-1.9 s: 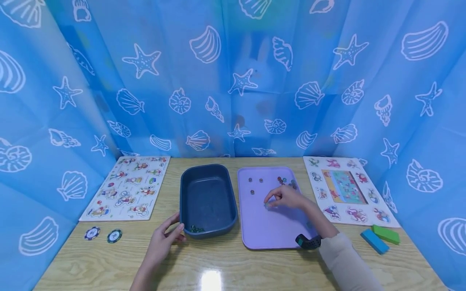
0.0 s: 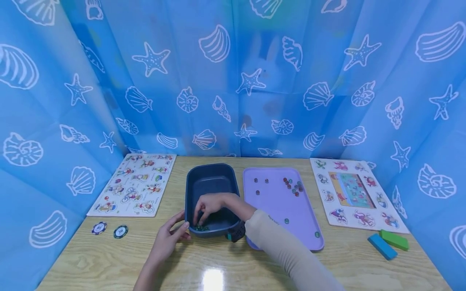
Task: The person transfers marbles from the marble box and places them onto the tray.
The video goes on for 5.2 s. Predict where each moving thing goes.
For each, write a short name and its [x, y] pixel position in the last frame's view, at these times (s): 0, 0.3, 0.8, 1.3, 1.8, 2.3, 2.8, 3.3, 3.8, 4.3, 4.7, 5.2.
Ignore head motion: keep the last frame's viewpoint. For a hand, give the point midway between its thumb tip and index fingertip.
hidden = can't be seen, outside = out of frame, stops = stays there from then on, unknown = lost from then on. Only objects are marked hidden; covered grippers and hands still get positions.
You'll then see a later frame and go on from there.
green glass marble: hidden [198, 225] [215, 199] [265, 198] [274, 205] [314, 230] stops
right hand: [202, 221] [202, 219] [220, 196] [267, 195] [276, 202] [269, 197] [246, 192] [225, 183] [227, 180] [222, 180] [210, 190] [205, 190]

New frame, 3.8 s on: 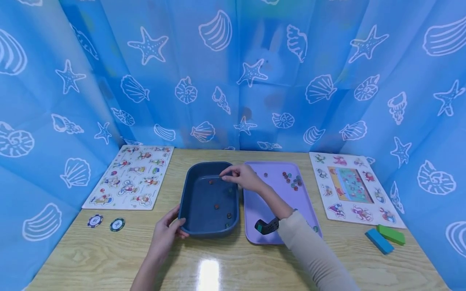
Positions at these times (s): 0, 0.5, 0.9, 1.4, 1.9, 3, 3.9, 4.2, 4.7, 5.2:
red glass marble: hidden hidden hidden hidden hidden [193, 197] [261, 193] [261, 196] [313, 222] [313, 222]
right hand: [226, 175] [221, 175] [209, 184] [203, 185] [198, 184] [197, 195] [263, 188] [263, 193] [258, 188] [228, 185]

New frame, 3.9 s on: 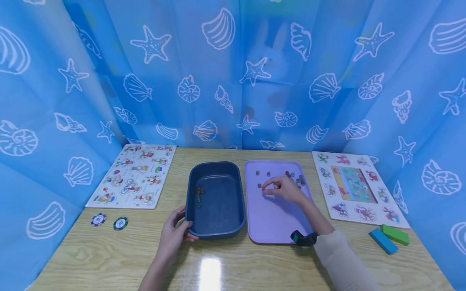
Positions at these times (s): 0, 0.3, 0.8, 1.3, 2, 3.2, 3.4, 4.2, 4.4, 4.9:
red glass marble: [264, 192] [264, 196] [317, 223] stops
green glass marble: hidden hidden hidden hidden hidden [198, 192] [198, 193] [235, 178] [253, 184] [263, 197]
right hand: [265, 187] [265, 192] [261, 187] [231, 184] [204, 190] [203, 191] [202, 191] [239, 176] [255, 181] [265, 194]

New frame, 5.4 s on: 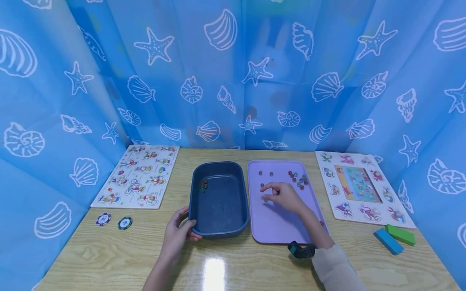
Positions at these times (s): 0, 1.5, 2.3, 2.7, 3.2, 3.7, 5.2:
green glass marble: hidden [202, 190] [203, 189] [240, 184] [272, 196] [311, 199] [311, 199]
right hand: [264, 191] [206, 188] [208, 185] [243, 182] [274, 193] [269, 188] [206, 191]

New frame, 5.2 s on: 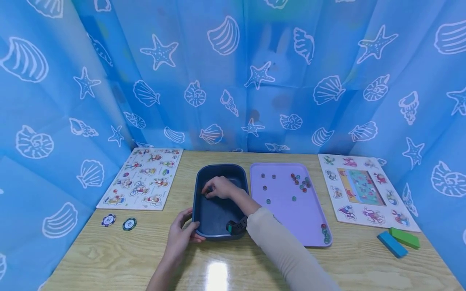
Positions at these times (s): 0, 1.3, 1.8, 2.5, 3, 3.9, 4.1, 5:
green glass marble: [205, 194] [272, 193] [280, 204] [303, 222] [322, 236] stops
right hand: [208, 192] [273, 191] [280, 201] [245, 188] [211, 192] stops

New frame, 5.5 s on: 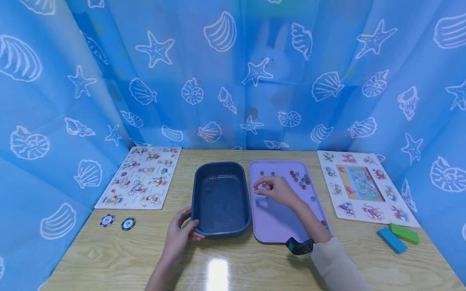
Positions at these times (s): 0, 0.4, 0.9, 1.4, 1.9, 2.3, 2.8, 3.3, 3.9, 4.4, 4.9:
red glass marble: [256, 188] [277, 199] [280, 201] [283, 203] [287, 205] [287, 205] [287, 205] [287, 205] hidden hidden hidden
green glass marble: [208, 192] [208, 192] [208, 192] [208, 192] [208, 192] [208, 192] [207, 191] [208, 187] [260, 188] [278, 198] [278, 200]
right hand: [257, 187] [277, 197] [280, 200] [256, 184] [211, 179] [209, 185] [211, 189] [212, 185] [262, 187] [279, 195] [277, 191]

